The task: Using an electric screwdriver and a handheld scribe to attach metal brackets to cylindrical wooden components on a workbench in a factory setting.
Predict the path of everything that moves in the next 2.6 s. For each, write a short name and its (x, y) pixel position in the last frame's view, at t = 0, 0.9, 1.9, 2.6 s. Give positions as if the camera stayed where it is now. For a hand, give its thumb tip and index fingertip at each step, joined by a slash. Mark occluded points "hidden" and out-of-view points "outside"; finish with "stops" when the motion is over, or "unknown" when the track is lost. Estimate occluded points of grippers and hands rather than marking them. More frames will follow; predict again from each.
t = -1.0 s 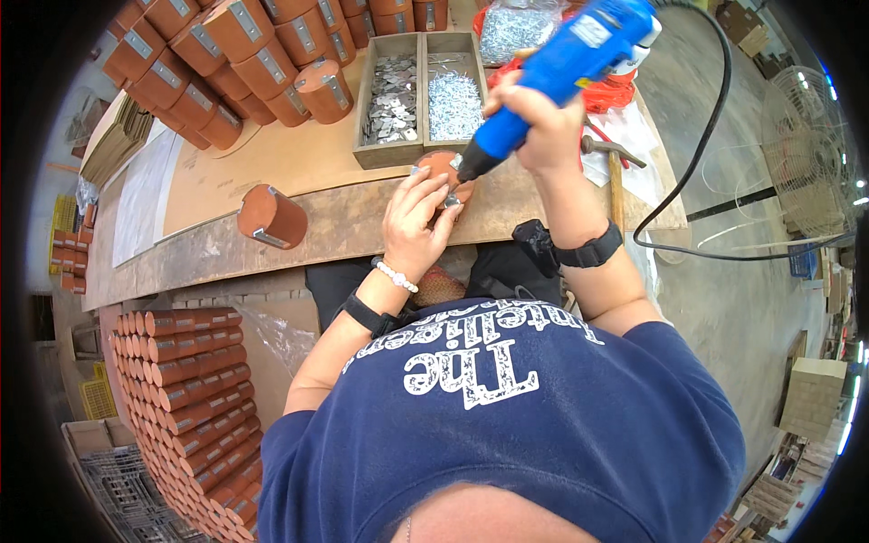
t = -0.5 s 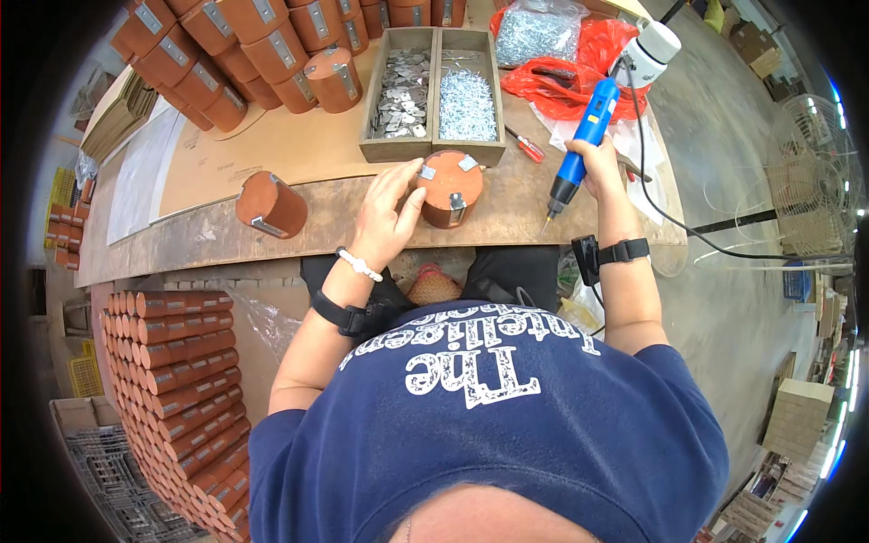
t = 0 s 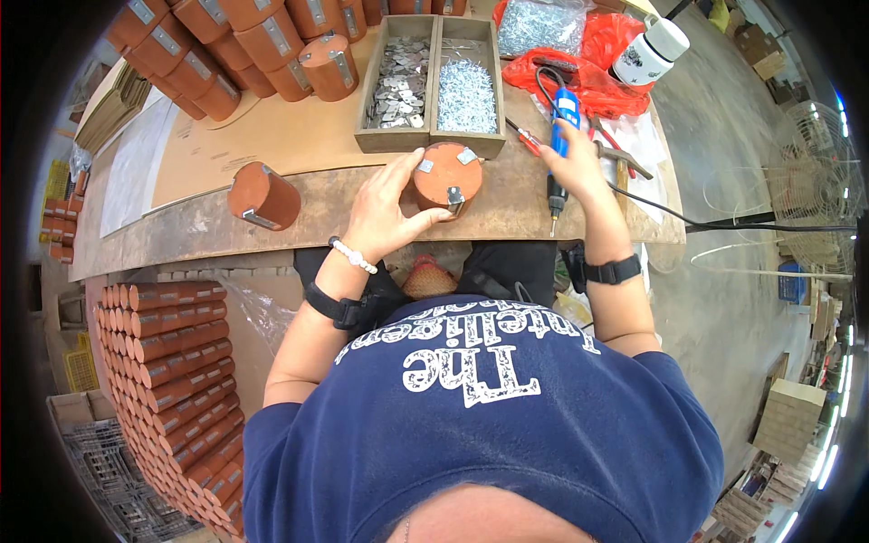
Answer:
red-handled scribe: (525, 137) (525, 137) (536, 149) (499, 165)
left hand: (444, 211)/(423, 153) (443, 212)/(416, 163) (458, 203)/(452, 182) (457, 202)/(449, 183)
right hand: (538, 151)/(557, 124) (535, 143)/(536, 130) (535, 162)/(532, 145) (538, 121)/(537, 126)

